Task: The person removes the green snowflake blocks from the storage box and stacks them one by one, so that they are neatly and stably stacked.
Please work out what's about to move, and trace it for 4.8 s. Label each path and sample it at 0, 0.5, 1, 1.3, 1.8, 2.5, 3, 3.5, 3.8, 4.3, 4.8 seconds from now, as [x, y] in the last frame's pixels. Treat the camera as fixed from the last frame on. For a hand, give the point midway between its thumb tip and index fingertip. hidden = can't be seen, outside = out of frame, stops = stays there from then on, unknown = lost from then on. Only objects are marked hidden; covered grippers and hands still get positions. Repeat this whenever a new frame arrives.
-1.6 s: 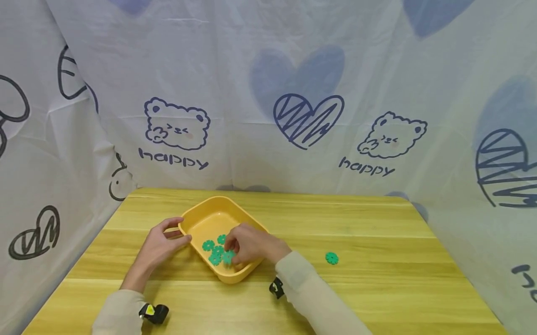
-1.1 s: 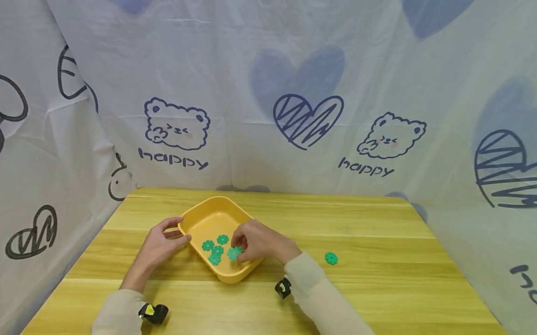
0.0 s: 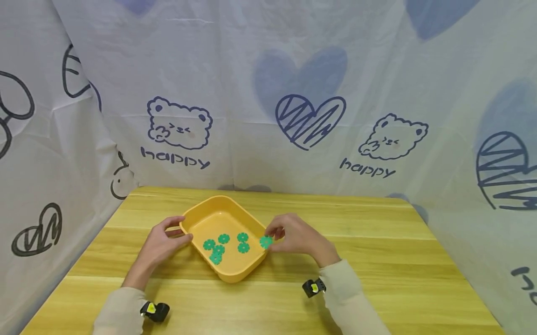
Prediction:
green snowflake block: [266, 242] [286, 242] [308, 245] [321, 248] [330, 253] stops
right hand: [267, 239] [285, 238] [307, 242] [317, 245] [326, 250] stops

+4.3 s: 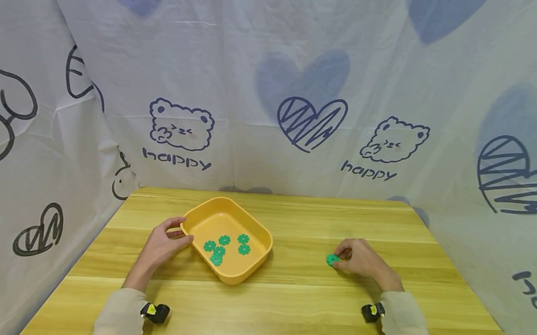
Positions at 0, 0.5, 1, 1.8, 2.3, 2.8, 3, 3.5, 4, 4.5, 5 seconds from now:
right hand: [328, 256] [328, 256] [328, 256] [310, 243] [278, 237] [248, 241] [237, 246] [220, 255] [217, 257] [218, 256] [223, 255]

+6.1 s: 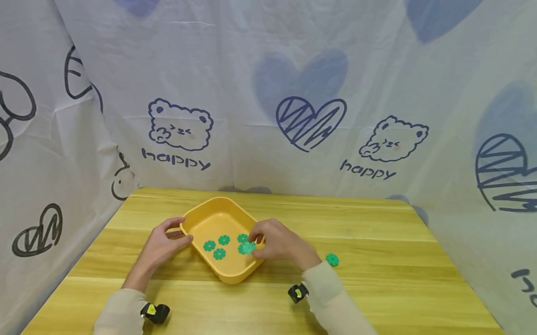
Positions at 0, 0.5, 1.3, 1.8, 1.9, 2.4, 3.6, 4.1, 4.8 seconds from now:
green snowflake block: [248, 247] [266, 245] [297, 245] [321, 247] [322, 248] [331, 254] [333, 257] stops
right hand: [250, 244] [266, 242] [295, 242] [318, 245] [319, 245] [326, 250] [328, 255] stops

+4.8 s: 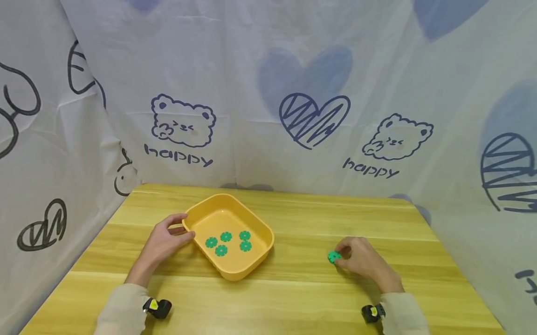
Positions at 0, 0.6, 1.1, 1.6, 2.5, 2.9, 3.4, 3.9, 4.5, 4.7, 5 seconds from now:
right hand: [329, 253] [329, 253] [328, 253] [328, 250] [264, 230] [248, 237] [244, 243] [245, 243] [243, 243] stops

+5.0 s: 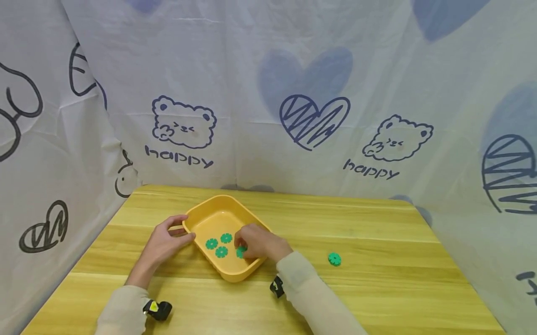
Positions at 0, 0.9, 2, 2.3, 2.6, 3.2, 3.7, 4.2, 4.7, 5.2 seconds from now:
green snowflake block: [241, 252] [239, 253] [251, 244] [261, 244] [271, 244] [297, 245] [315, 247] [330, 251] [334, 256] [335, 257]
right hand: [240, 247] [241, 248] [252, 240] [260, 241] [271, 240] [295, 242] [313, 245] [325, 247] [330, 252] [330, 252]

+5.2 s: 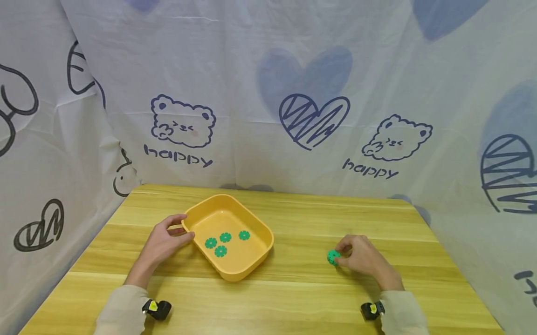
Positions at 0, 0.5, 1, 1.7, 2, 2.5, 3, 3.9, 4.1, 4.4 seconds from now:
green snowflake block: [244, 235] [244, 235] [244, 235] [244, 235] [244, 235] [244, 235] [244, 235] [242, 236] [241, 239] [236, 245]
right hand: [329, 251] [330, 253] [330, 252] [328, 249] [319, 241] [287, 235] [257, 234] [238, 236] stops

